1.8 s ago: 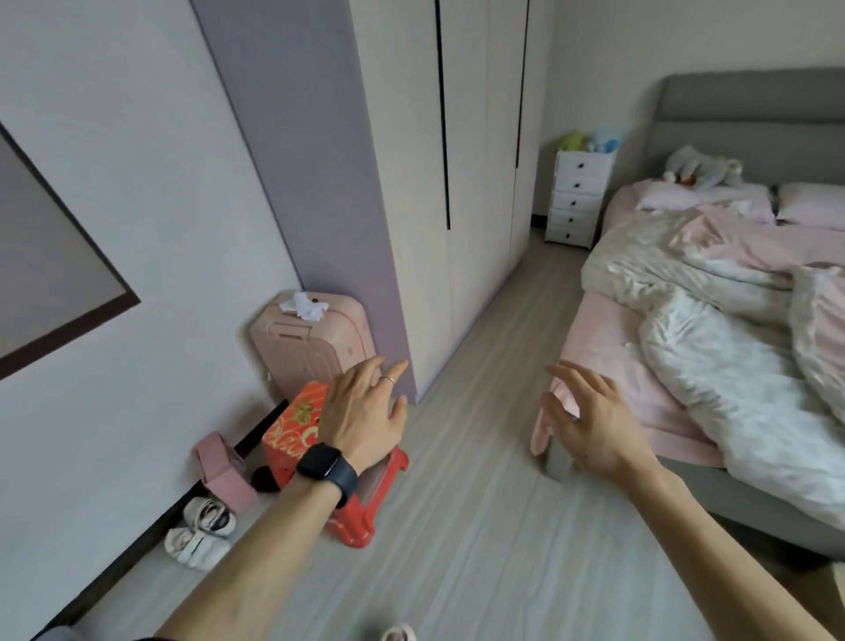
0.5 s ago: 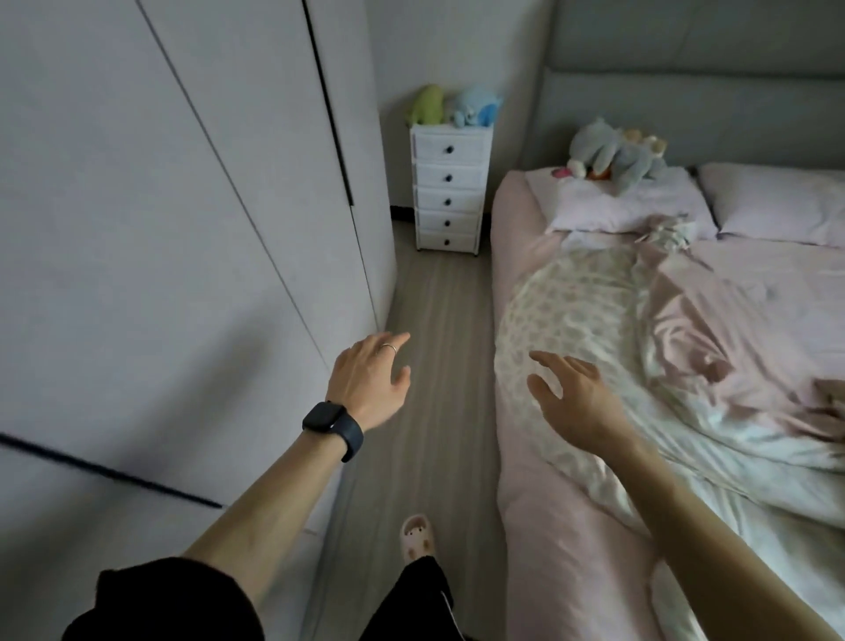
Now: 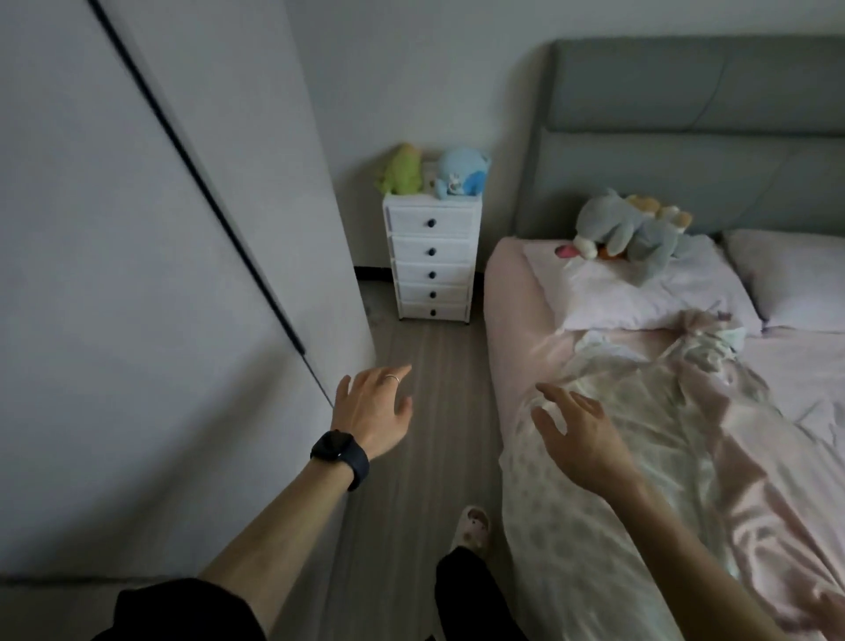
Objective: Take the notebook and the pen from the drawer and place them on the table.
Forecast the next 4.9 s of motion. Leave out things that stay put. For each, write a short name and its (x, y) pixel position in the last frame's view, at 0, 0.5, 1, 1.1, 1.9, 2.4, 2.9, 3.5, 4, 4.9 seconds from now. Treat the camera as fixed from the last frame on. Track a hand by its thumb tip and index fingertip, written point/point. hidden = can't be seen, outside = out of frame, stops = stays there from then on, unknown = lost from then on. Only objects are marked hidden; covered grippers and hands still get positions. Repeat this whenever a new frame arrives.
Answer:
white plastic drawer with black knob: (432, 222) (432, 222) (432, 222) (432, 222) (428, 228) (430, 247) (429, 219) stops
purple illustrated notebook: hidden hidden hidden hidden (416, 186) (416, 186) (416, 186) (420, 215) (412, 201) (393, 162)
left hand: (407, 397)/(406, 367) (413, 238)/(406, 228) (416, 206)/(415, 211) (418, 209)/(416, 215) (429, 228)/(433, 231) (413, 249)/(421, 255) (398, 206)/(401, 205) (408, 226)/(406, 234) (398, 218)/(395, 214) (380, 180)/(381, 186)
right hand: (536, 412)/(538, 389) (479, 225)/(481, 218) (458, 203)/(462, 200) (455, 205)/(461, 195) (458, 208)/(465, 197) (456, 212)/(466, 197) (438, 223)/(443, 226) (444, 228)/(451, 233) (440, 219)/(453, 230) (438, 230)/(438, 230)

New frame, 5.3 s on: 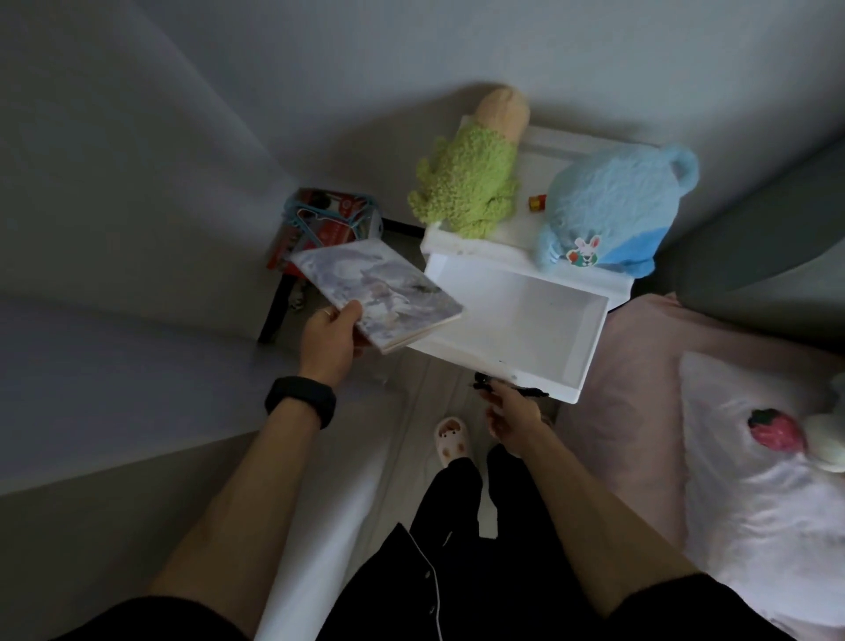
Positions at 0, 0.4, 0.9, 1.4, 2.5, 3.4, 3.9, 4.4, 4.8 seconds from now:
white plastic drawer with black knob: (506, 330) (516, 303) (514, 289) (514, 289) hidden hidden hidden hidden hidden
purple illustrated notebook: (378, 292) (382, 293) (437, 357) (397, 627) outside outside hidden hidden hidden
black pen: (511, 389) (526, 331) (557, 313) (467, 436) outside outside outside hidden hidden
left hand: (359, 303)/(366, 311) (362, 301)/(372, 314) (414, 376)/(421, 403) (399, 635)/(426, 636) outside outside unknown
right hand: (487, 386)/(484, 394) (512, 329)/(515, 337) (539, 319)/(536, 329) (460, 452)/(479, 472) outside outside outside unknown

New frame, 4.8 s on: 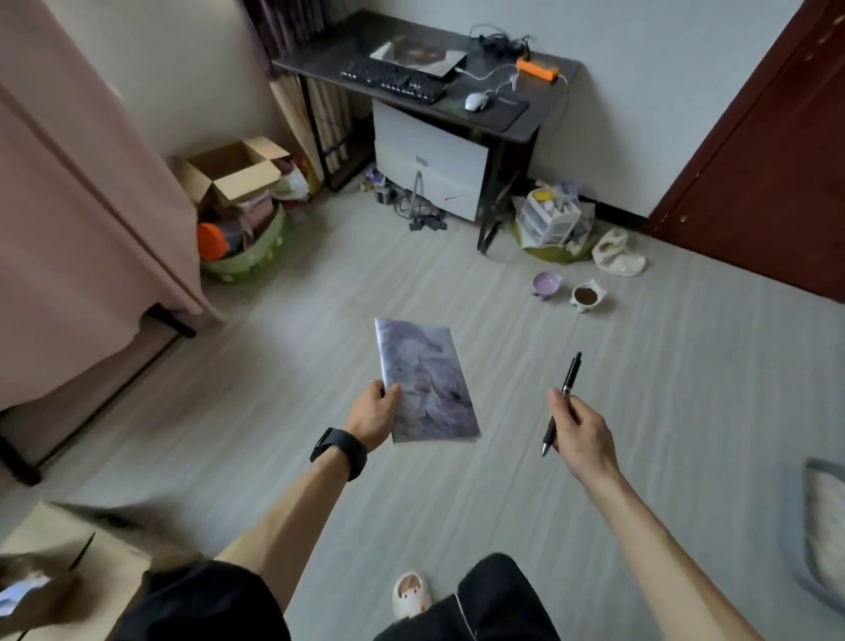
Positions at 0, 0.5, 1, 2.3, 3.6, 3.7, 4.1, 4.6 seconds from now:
purple illustrated notebook: (426, 381) (407, 187) (367, 101) (323, 41) (330, 54) stops
black pen: (561, 404) (499, 169) (443, 84) (354, 29) (343, 43) stops
left hand: (397, 385)/(396, 399) (385, 190)/(383, 210) (349, 100)/(349, 118) (310, 35)/(306, 44) (317, 50)/(317, 47) stops
right hand: (552, 391)/(562, 430) (493, 168)/(496, 191) (440, 84)/(444, 101) (352, 35)/(352, 44) (342, 51)/(346, 57) stops

